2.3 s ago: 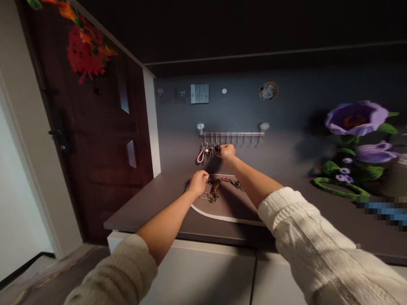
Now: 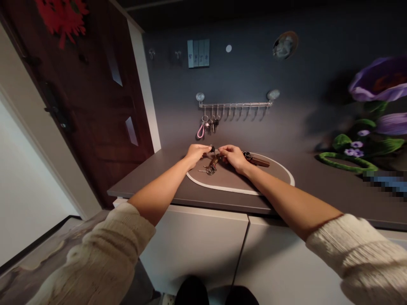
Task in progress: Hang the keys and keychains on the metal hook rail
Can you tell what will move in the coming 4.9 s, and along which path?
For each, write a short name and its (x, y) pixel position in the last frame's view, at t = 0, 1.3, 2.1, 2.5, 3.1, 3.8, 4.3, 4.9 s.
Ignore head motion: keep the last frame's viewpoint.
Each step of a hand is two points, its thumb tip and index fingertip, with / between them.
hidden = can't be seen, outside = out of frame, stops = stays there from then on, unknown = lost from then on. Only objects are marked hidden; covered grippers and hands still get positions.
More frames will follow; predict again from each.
black-headed key on ring: (213, 150) (216, 152) (230, 121) (224, 117) (224, 121) stops
left hand: (213, 148)/(212, 148) (216, 146)/(216, 148) (214, 151)/(214, 156) (214, 151)/(215, 156) (214, 151)/(215, 156) (211, 150)/(212, 154) (214, 154)/(213, 155) (210, 168)/(215, 166)
right hand: (220, 150)/(219, 151) (218, 147)/(219, 149) (233, 117)/(231, 118) (228, 111)/(226, 114) (227, 117)/(225, 118) (229, 122)/(227, 120) (229, 142)/(227, 142) (228, 156)/(228, 159)

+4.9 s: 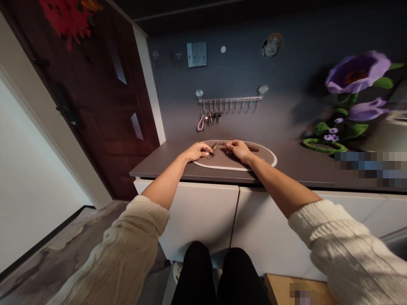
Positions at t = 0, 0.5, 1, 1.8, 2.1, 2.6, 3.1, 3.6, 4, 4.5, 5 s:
keys with tan strap: (212, 150) (212, 151) (210, 150) (214, 149) (217, 150) (224, 137) (230, 119) (226, 119) stops
left hand: (209, 154)/(214, 153) (210, 151)/(212, 150) (210, 144)/(210, 143) (214, 142)/(210, 143) (215, 143)/(212, 143) (221, 129)/(220, 131) (219, 134)/(221, 137) (219, 137)/(220, 140) stops
right hand: (225, 144)/(225, 146) (224, 145)/(223, 147) (219, 143)/(221, 145) (216, 145)/(216, 146) (217, 144)/(218, 145) (225, 129)/(226, 132) (232, 108)/(233, 111) (230, 108)/(228, 109) (229, 110)/(228, 112) unknown

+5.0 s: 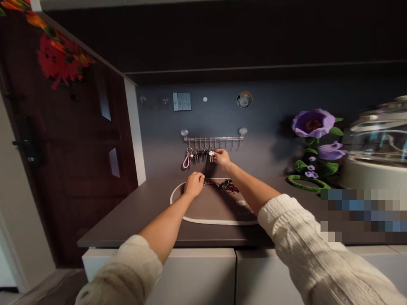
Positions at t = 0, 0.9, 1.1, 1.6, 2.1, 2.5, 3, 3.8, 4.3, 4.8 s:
small silver keys on ring: hidden hidden (209, 183) (209, 183) (208, 184) (209, 181) (210, 182) (220, 172) (219, 153) (215, 155)
left hand: (202, 176)/(204, 179) (202, 182)/(205, 179) (202, 183)/(205, 180) (202, 184)/(204, 184) (207, 181)/(208, 181) (209, 178)/(209, 177) (211, 176)/(209, 176) (211, 181)/(213, 183) (212, 184)/(214, 186) (213, 184)/(214, 187)
right hand: (212, 153)/(214, 151) (216, 174)/(217, 170) (216, 179)/(215, 177) (215, 186)/(213, 185) (213, 186)/(211, 185) (210, 181)/(210, 181) (211, 178)/(212, 179) (221, 166)/(222, 168) (221, 148)/(220, 148) (217, 147)/(216, 147)

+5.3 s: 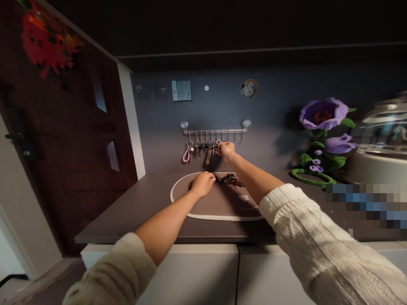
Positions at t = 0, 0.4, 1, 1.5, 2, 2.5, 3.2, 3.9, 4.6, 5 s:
red carabiner with keys: (230, 180) (230, 180) (230, 180) (230, 180) (230, 180) (231, 179) (225, 179) (225, 170) (228, 172) (230, 171)
left hand: (214, 178)/(215, 182) (213, 178)/(215, 181) (214, 179)/(215, 181) (220, 183)/(222, 182) (234, 187)/(232, 188) (230, 186)/(228, 188) (215, 171)/(218, 172) (216, 161)/(215, 162) (219, 163)/(218, 164) (218, 164)/(217, 161)
right hand: (219, 145)/(219, 144) (219, 145)/(218, 145) (221, 149)/(222, 148) (228, 156)/(228, 155) (243, 173)/(243, 172) (240, 173)/(240, 174) (237, 176)/(236, 177) (233, 174)/(229, 171) (233, 173)/(230, 173) (236, 169)/(235, 170)

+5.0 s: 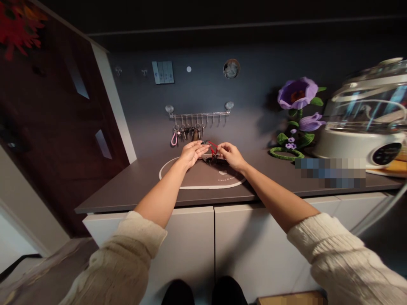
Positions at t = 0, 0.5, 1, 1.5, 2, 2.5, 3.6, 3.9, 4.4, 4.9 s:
red carabiner with keys: (212, 150) (219, 147) (216, 141) (215, 138) (213, 129) (211, 127) (210, 131) stops
left hand: (202, 145)/(201, 142) (207, 150)/(208, 149) (214, 155)/(212, 152) (206, 151)/(207, 154) (200, 149)/(202, 154) (198, 149)/(200, 153) (197, 150)/(199, 154) (198, 150)/(199, 153) (200, 153)/(201, 154) (203, 155)/(205, 156)
right hand: (217, 147)/(217, 149) (221, 137)/(221, 139) (217, 130)/(217, 133) (213, 129)/(215, 130) (213, 123)/(212, 124) (212, 118)/(209, 118) (211, 128)/(209, 123) (211, 126)/(209, 121) (213, 123)/(212, 121) (217, 149)/(216, 149)

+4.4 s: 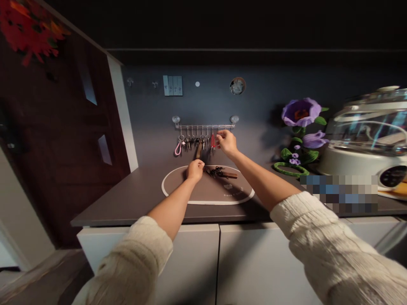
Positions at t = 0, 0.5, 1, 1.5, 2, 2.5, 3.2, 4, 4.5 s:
keys with dark brown leather strap: (222, 174) (222, 174) (219, 172) (219, 171) (222, 169) (220, 170) (215, 168) stops
left hand: (203, 164)/(205, 165) (207, 167)/(209, 168) (208, 167)/(210, 169) (210, 168)/(212, 169) (215, 168)/(215, 168) (219, 169)/(216, 167) (207, 158)/(210, 160) (204, 152)/(207, 155) (210, 154)/(212, 156)
right hand: (218, 136)/(216, 133) (221, 161)/(220, 162) (222, 175)/(221, 173) (221, 164)/(221, 164) (221, 157)/(222, 159) (222, 154)/(221, 157) (224, 152)/(224, 157) (216, 164)/(215, 165) (214, 160)/(214, 161)

